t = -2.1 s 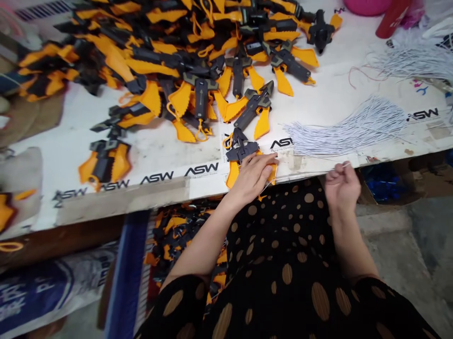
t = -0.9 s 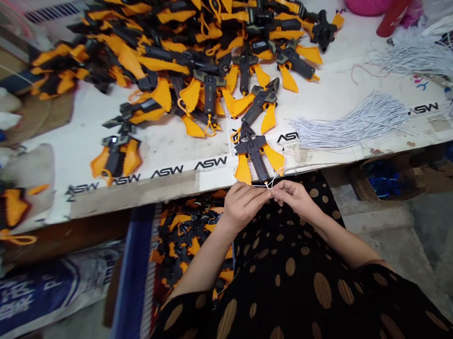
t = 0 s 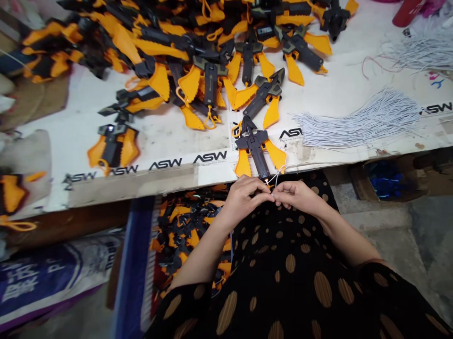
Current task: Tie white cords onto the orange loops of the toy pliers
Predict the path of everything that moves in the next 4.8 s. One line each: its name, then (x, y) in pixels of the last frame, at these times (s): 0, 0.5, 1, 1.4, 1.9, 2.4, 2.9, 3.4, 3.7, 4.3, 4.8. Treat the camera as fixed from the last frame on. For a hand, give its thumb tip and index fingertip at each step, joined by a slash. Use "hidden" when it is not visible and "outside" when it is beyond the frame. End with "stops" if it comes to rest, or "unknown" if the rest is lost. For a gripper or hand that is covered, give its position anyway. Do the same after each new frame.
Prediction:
black and orange toy pliers: (256, 151) (256, 151) (256, 151) (256, 151) (256, 151) (256, 151) (256, 151) (256, 150) (255, 150) (231, 172) (178, 234)
white cord: (273, 191) (267, 199) (267, 197) (267, 196) (269, 199) (273, 198) (270, 198) (271, 194) (277, 200) (241, 213) hidden
left hand: (274, 193)/(267, 196) (262, 198)/(263, 203) (261, 199)/(262, 199) (262, 197)/(262, 195) (263, 203)/(264, 204) (269, 201)/(272, 203) (253, 201)/(255, 207) (258, 170)/(258, 163) (264, 170)/(256, 158) (234, 193)/(223, 175) (188, 235)/(173, 224)
right hand: (270, 196)/(272, 199) (267, 201)/(269, 203) (266, 200)/(267, 201) (269, 196)/(271, 198) (272, 198)/(275, 203) (275, 193)/(279, 197) (276, 195)/(280, 199) (275, 194)/(276, 199) (278, 205)/(276, 205) (271, 212)/(265, 202) (313, 150)/(310, 149)

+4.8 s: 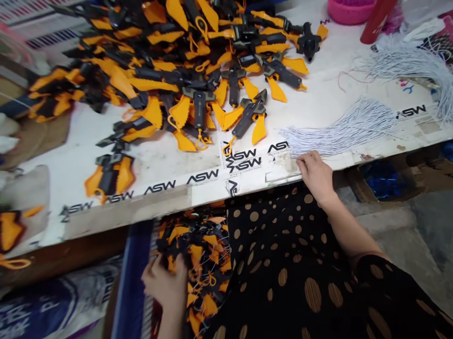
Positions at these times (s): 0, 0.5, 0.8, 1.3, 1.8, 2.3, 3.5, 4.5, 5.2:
black and orange toy pliers: (247, 117) (249, 115) (234, 129) (244, 169) (241, 169) (246, 166) (248, 165) (249, 162) (251, 161)
white cord: hidden (301, 156) (301, 155) (261, 199) (257, 200) (259, 198) (227, 209) (234, 194) (234, 193)
left hand: (184, 256)/(168, 247) (247, 133)/(243, 122) (228, 143)/(233, 148) (253, 196)/(255, 201) (248, 205)/(248, 201) (259, 201)/(257, 198) (220, 210)/(229, 213) (230, 193)/(233, 189) (231, 194)/(234, 188)
right hand: (299, 160)/(298, 160) (299, 160)/(299, 161) (304, 159)/(301, 157) (268, 199)/(262, 199) (257, 202)/(255, 201) (260, 199)/(258, 197) (235, 210)/(227, 205) (237, 188)/(241, 190) (239, 185)/(243, 186)

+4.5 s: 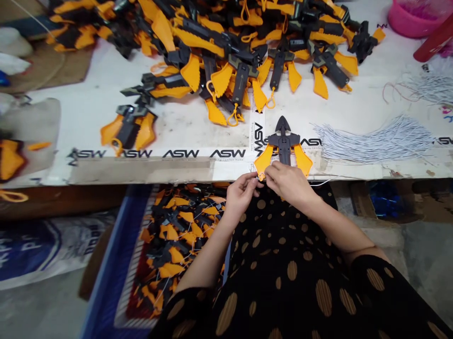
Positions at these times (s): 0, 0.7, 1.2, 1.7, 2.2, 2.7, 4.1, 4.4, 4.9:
white cord: (260, 180) (260, 178) (260, 176) (244, 185) (251, 193) (260, 192) (266, 192) (266, 185) (266, 186)
left hand: (259, 178)/(258, 175) (259, 179)/(259, 174) (263, 179)/(263, 180) (223, 191)/(224, 193) (239, 206)/(242, 204) (258, 193)/(260, 190) (266, 193)/(264, 193) (262, 189)/(264, 189) (262, 191)/(267, 188)
right hand: (266, 175)/(268, 177) (269, 172)/(270, 174) (263, 179)/(262, 175) (266, 182)/(264, 175) (260, 191)/(254, 183) (261, 192)/(259, 190) (262, 195)/(268, 199) (263, 189)/(270, 187) (265, 193)/(270, 190)

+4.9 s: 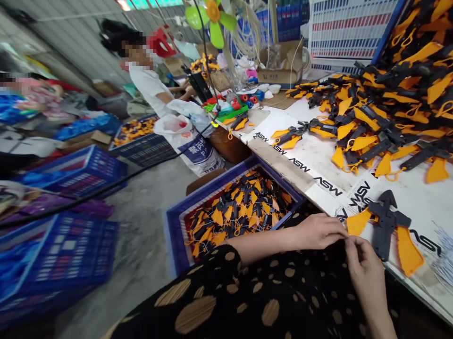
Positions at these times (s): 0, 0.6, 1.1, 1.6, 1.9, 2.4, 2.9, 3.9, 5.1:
black and orange toy pliers: (384, 227) (384, 227) (384, 227) (384, 227) (384, 227) (374, 219) (390, 226) (383, 217) (381, 217)
white cord: (348, 236) (346, 237) (348, 243) (340, 244) (367, 258) (404, 280) (398, 260) stops
left hand: (343, 237)/(346, 239) (349, 239)/(342, 235) (340, 239)/(346, 237) (332, 238)/(331, 240) (328, 215)/(331, 216) (373, 260)/(381, 248) (398, 268)/(404, 259) (398, 252)/(390, 252) (401, 257)/(393, 256)
right hand: (347, 240)/(346, 242) (347, 243)/(347, 244) (349, 241)/(345, 244) (344, 250)/(342, 251) (409, 294)/(401, 279) (432, 307)/(423, 296) (356, 270)/(348, 263) (404, 266)/(398, 249) (402, 267)/(399, 250)

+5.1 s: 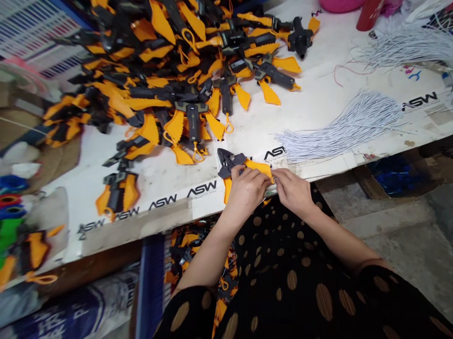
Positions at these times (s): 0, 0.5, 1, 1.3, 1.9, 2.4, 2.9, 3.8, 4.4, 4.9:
black and orange toy pliers: (239, 169) (237, 171) (235, 176) (232, 179) (233, 183) stops
white cord: (272, 179) (273, 177) (294, 184) (271, 193) (248, 217) (255, 222) (254, 229) (255, 231) (250, 228) (254, 219)
left hand: (269, 179)/(269, 182) (270, 177)/(271, 171) (263, 171)/(267, 173) (258, 184)/(263, 177) (239, 224)/(252, 220) (251, 227)/(257, 225) (251, 231)/(253, 235) (250, 230)/(252, 234) (245, 231)/(245, 232) (253, 227)/(253, 222)
right hand: (278, 182)/(270, 173) (275, 180)/(272, 180) (339, 161)/(341, 167) (276, 191)/(278, 187) (254, 222)/(252, 219) (248, 231)/(256, 225) (255, 233)/(257, 235) (257, 232)/(259, 233) (250, 232)/(253, 229) (253, 224)/(260, 226)

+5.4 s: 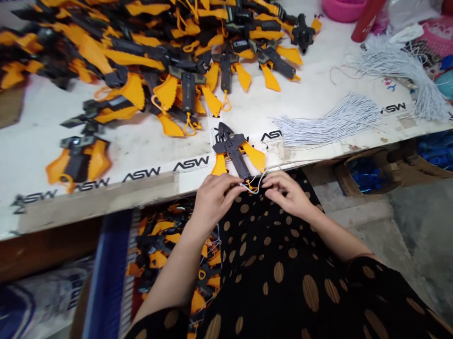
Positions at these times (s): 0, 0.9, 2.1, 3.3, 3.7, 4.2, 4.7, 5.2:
black and orange toy pliers: (235, 154) (144, 247) hidden hidden hidden hidden hidden hidden
black and orange toy pliers: (188, 90) (188, 90) (234, 151) (242, 154) (246, 152) stops
white cord: hidden (293, 151) (265, 173) (252, 187) stops
left hand: (245, 186)/(242, 181) (157, 244)/(142, 239) (247, 178)/(248, 173) (248, 191)/(249, 186) stops
right hand: (267, 189)/(265, 188) (293, 152)/(295, 155) (271, 179)/(267, 179) (255, 190)/(253, 191) (253, 187)/(253, 188) stops

